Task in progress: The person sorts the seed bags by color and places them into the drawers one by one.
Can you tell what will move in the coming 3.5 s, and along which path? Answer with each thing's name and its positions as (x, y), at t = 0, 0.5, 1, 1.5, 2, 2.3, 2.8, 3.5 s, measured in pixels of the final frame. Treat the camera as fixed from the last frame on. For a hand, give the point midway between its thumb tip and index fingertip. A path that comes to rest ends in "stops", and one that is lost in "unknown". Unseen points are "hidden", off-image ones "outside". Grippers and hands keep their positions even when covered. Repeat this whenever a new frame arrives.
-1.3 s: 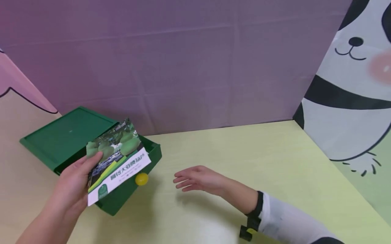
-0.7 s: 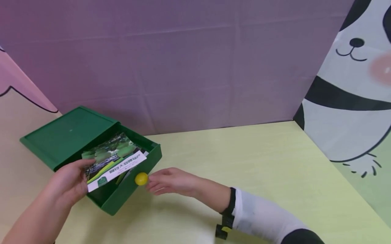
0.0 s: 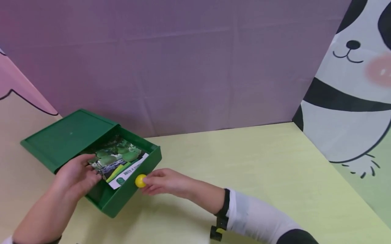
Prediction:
green drawer with yellow knob: (119, 175) (118, 173) (116, 173) (116, 172) (116, 172) (114, 174) (103, 165) (95, 157)
left hand: (91, 155) (85, 153) (103, 130) (79, 117) (85, 131) stops
right hand: (144, 183) (144, 183) (144, 183) (143, 183) (143, 182) (139, 182) (121, 170) (105, 160)

